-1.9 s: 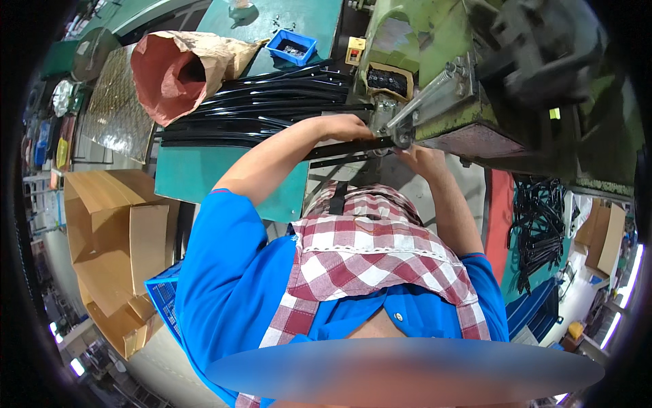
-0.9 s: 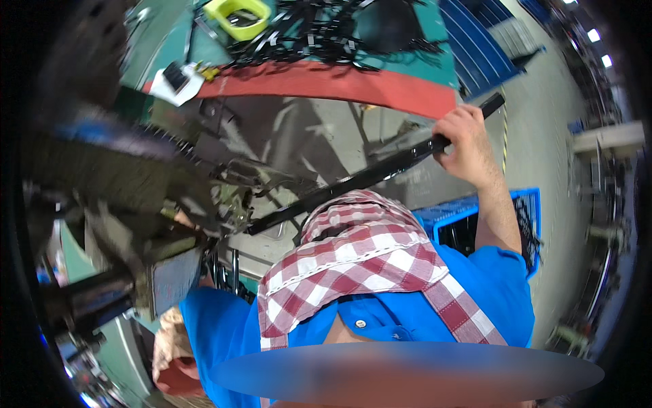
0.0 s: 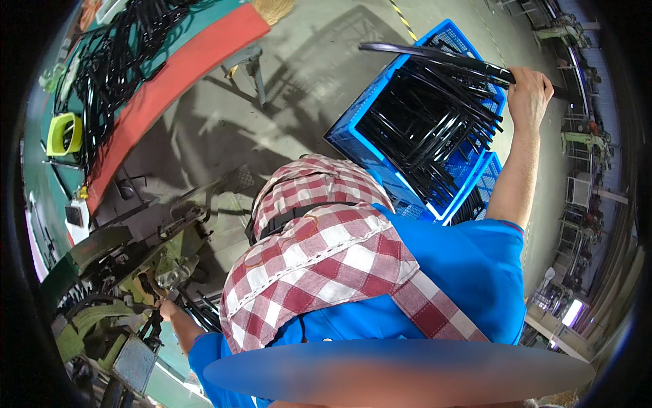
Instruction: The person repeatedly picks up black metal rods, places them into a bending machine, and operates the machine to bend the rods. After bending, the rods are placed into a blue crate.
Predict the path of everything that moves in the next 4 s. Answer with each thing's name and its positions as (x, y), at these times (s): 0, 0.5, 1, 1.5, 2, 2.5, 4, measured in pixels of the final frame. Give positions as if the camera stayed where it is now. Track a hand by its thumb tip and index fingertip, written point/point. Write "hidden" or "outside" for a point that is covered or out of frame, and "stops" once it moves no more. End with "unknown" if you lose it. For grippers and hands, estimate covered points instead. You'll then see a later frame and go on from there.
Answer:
black curved tube assembly: (469, 64) (436, 130) (407, 126) (395, 155) hidden hidden hidden
left hand: (158, 292)/(162, 300) (164, 306)/(166, 309) (183, 297)/(182, 295) (172, 264)/(173, 265) (187, 269)/(185, 268) (152, 275)/(154, 276) (230, 266)/(232, 262)
right hand: (516, 81)/(512, 66) (429, 128)/(425, 123) (404, 131)/(399, 126) (423, 170)/(419, 158) (307, 141)/(300, 133) (275, 140)/(269, 135) (177, 86)/(176, 80)

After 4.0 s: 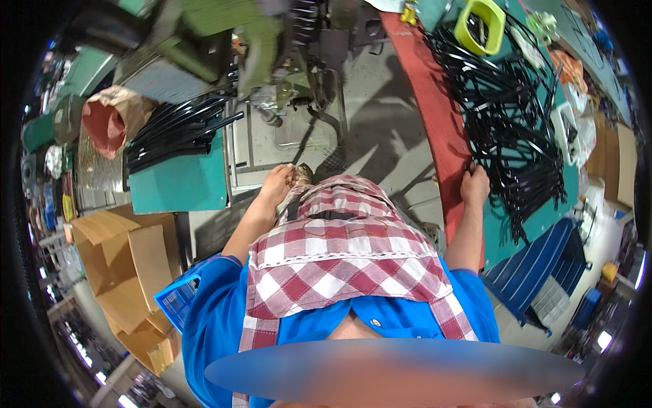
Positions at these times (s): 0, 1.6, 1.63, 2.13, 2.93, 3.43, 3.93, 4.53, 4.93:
thin black bent metal bracket: (477, 163) (330, 155) (328, 153) (316, 128) (328, 131) (336, 145) (335, 136) (304, 140) (304, 140)
black curved metal tube: hidden hidden hidden hidden hidden (205, 153) (209, 155) (267, 157) (317, 148)
left hand: (291, 165)/(294, 169) (347, 112)/(347, 116) (348, 118)/(348, 122) (320, 111)/(320, 109) (346, 111)/(346, 110) (241, 154)/(241, 148) (245, 157)/(248, 145) (326, 157)/(326, 142) (310, 151)/(307, 154)
right hand: (469, 171)/(474, 169) (383, 165)/(388, 158) (376, 158)/(380, 152) (349, 124)/(359, 124) (357, 118)/(356, 125) (369, 115)/(371, 120) (384, 116)/(384, 115) (350, 152)/(349, 134) (409, 147)/(414, 134)

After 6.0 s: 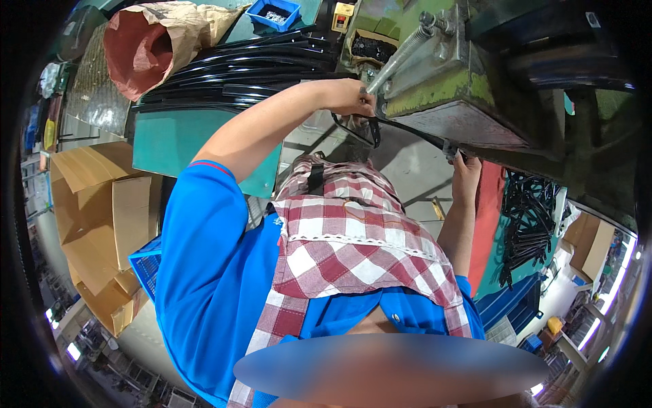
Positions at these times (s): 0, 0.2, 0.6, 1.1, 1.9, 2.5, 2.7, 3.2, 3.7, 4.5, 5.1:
black curved metal tube: (372, 117) (372, 118) (378, 116) (376, 122) (372, 126) (404, 134) (399, 126) (369, 105) (365, 101) (364, 98) (373, 106)
left hand: (374, 114)/(360, 116) (364, 111)/(345, 115) (370, 111)/(358, 104) (380, 58)/(380, 57) (380, 53)/(381, 53) (372, 94)/(388, 88) (376, 105)/(374, 97) (355, 97)/(344, 105) (352, 97)/(345, 99) (360, 96)/(352, 96) (367, 109)/(352, 103)
right hand: (454, 150)/(456, 148) (447, 149)/(448, 146) (382, 138)/(400, 112) (392, 138)/(391, 119) (404, 148)/(404, 141) (400, 142)/(404, 126) (400, 132)/(398, 122) (375, 110)/(377, 97) (362, 107)/(368, 90) (364, 100)/(367, 77) (368, 116)/(371, 108)

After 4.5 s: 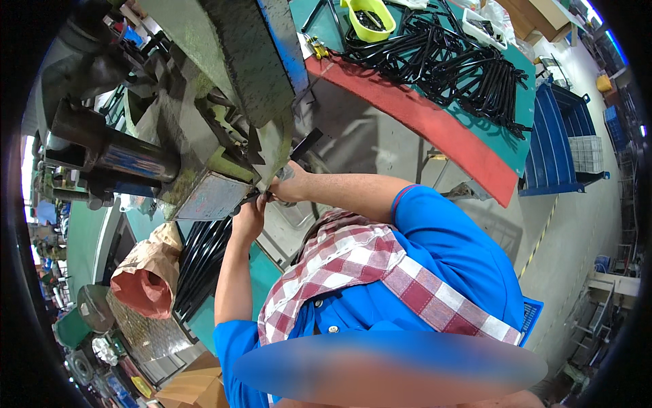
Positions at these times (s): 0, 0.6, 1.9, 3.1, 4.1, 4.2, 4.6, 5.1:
black curved metal tube: (267, 194) (278, 189) (292, 181) (338, 201) (337, 180) (333, 187) (299, 226) (325, 195)
left hand: (263, 196)/(263, 199) (278, 194)/(271, 200) (298, 200)/(286, 200) (331, 219)/(327, 225) (259, 148)/(258, 149) (259, 150)/(256, 151) (234, 142)/(238, 143) (244, 173)/(247, 173)
right hand: (269, 193)/(255, 181) (285, 196)/(282, 189) (365, 136)/(367, 113) (384, 99)/(379, 111) (352, 189)/(353, 174) (352, 187)/(351, 175) (339, 197)/(337, 185) (337, 204)/(331, 195)

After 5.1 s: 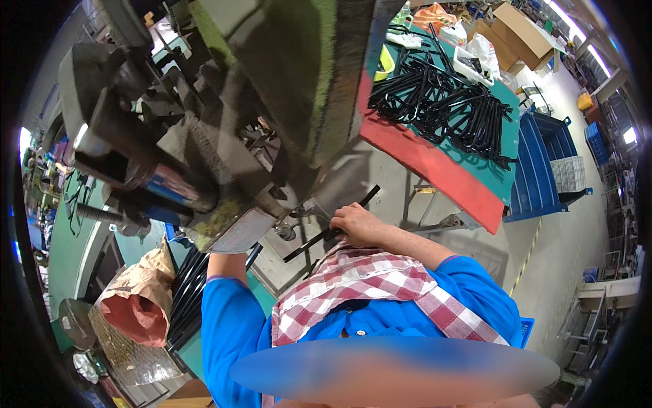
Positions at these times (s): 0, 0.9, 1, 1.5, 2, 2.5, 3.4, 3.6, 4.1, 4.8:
thin black bent metal bracket: hidden hidden hidden (288, 222) (300, 221) (307, 215) (293, 220) (290, 222) (280, 235) (280, 235)
black curved metal tube: (331, 230) (300, 240) (293, 241) (290, 239) (299, 241) (290, 241) (276, 249) (279, 252) (274, 253) (274, 253)
black curved metal tube: hidden hidden hidden hidden hidden (228, 295) (226, 304) (226, 307) (267, 267) (281, 257)
left hand: (249, 208)/(251, 208) (260, 232)/(262, 242) (265, 234)/(268, 242) (278, 221)/(278, 220) (288, 223)/(287, 226) (238, 247)/(236, 246) (261, 277)/(256, 271) (261, 276)/(257, 273) (299, 255)/(287, 245) (281, 261)/(276, 254)
right hand: (342, 238)/(337, 229) (306, 237)/(299, 227) (297, 236)/(288, 224) (293, 223)/(286, 209) (307, 224)/(319, 211) (313, 220)/(321, 209) (309, 220)/(302, 211) (307, 223)/(301, 213) (327, 226)/(314, 219) (344, 224)/(341, 212)

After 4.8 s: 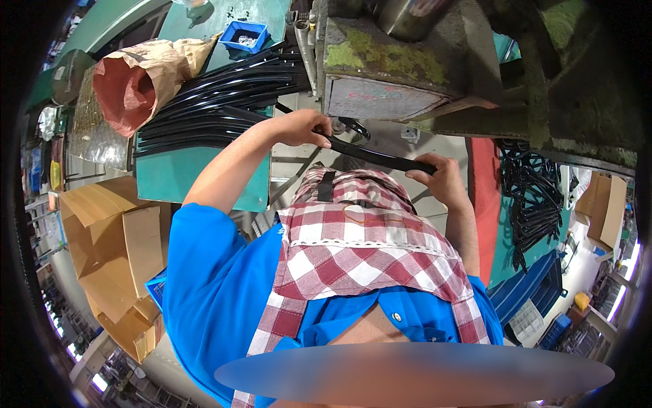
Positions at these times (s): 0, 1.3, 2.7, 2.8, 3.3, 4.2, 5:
black curved metal tube: (341, 147) (355, 122) (352, 118) (351, 120) (358, 122) (363, 135) (367, 123)
left hand: (328, 148)/(328, 137) (338, 113)/(353, 104) (364, 70)/(365, 71) (360, 60)/(359, 63) (363, 54)/(361, 56) (370, 115)/(375, 109) (366, 117)/(371, 107)
right hand: (411, 174)/(417, 163) (432, 154)/(435, 139) (381, 141)/(387, 133) (384, 143)/(390, 126) (392, 141)/(401, 126) (410, 150)/(413, 131) (369, 128)/(370, 115)

